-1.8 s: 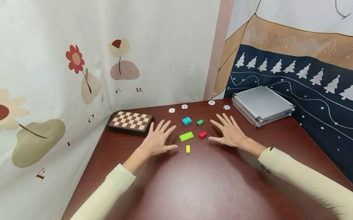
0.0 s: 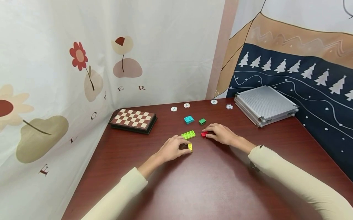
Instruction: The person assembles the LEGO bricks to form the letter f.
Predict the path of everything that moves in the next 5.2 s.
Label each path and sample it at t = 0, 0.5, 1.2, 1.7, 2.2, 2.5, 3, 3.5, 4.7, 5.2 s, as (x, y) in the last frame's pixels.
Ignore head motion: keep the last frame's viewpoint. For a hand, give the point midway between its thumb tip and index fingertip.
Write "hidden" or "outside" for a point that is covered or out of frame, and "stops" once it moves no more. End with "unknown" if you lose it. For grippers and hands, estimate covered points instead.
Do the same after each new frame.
red LEGO brick: (204, 134) (205, 135) (206, 138) (205, 139) (205, 139) (205, 140) (201, 139) (196, 142) (191, 143) (190, 144)
right hand: (199, 134) (200, 135) (201, 138) (200, 139) (199, 140) (198, 141) (195, 140) (189, 143) (185, 146) (184, 146)

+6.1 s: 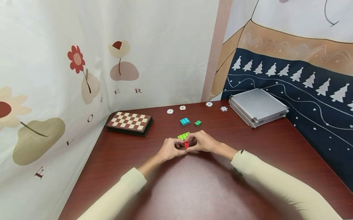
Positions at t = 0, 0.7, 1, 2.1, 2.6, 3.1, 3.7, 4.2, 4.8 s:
long lime green LEGO brick: (184, 136) (184, 136) (184, 136) (185, 136) (189, 135) (191, 134) (193, 132) (194, 131) (191, 135)
right hand: (181, 148) (181, 148) (184, 144) (181, 136) (185, 136) (184, 136) (186, 133) (187, 133) (185, 137)

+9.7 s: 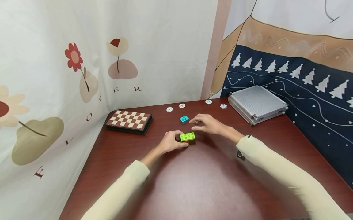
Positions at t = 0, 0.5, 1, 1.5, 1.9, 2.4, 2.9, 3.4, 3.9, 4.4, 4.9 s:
small dark green LEGO brick: (198, 120) (198, 120) (197, 120) (198, 122) (199, 124) (199, 124) (199, 126) (198, 126) (194, 126) (189, 131) (186, 134)
right hand: (186, 127) (194, 119) (194, 119) (195, 121) (194, 123) (194, 124) (193, 126) (192, 126) (188, 127) (183, 133) (180, 136)

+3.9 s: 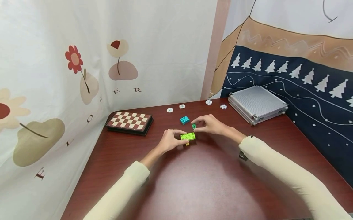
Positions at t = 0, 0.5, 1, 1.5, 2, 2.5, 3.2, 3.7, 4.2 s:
small dark green LEGO brick: (194, 126) (189, 132) (187, 134) stops
right hand: (188, 127) (183, 133) (181, 136) stops

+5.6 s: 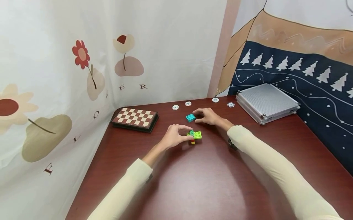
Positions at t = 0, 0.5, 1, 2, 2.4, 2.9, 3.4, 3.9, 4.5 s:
turquoise LEGO brick: (190, 118) (191, 119) (197, 121) (207, 127) (204, 124) (199, 125) (195, 128) stops
right hand: (189, 117) (185, 119) (192, 121) (202, 128) (199, 125) (194, 127) (189, 130) stops

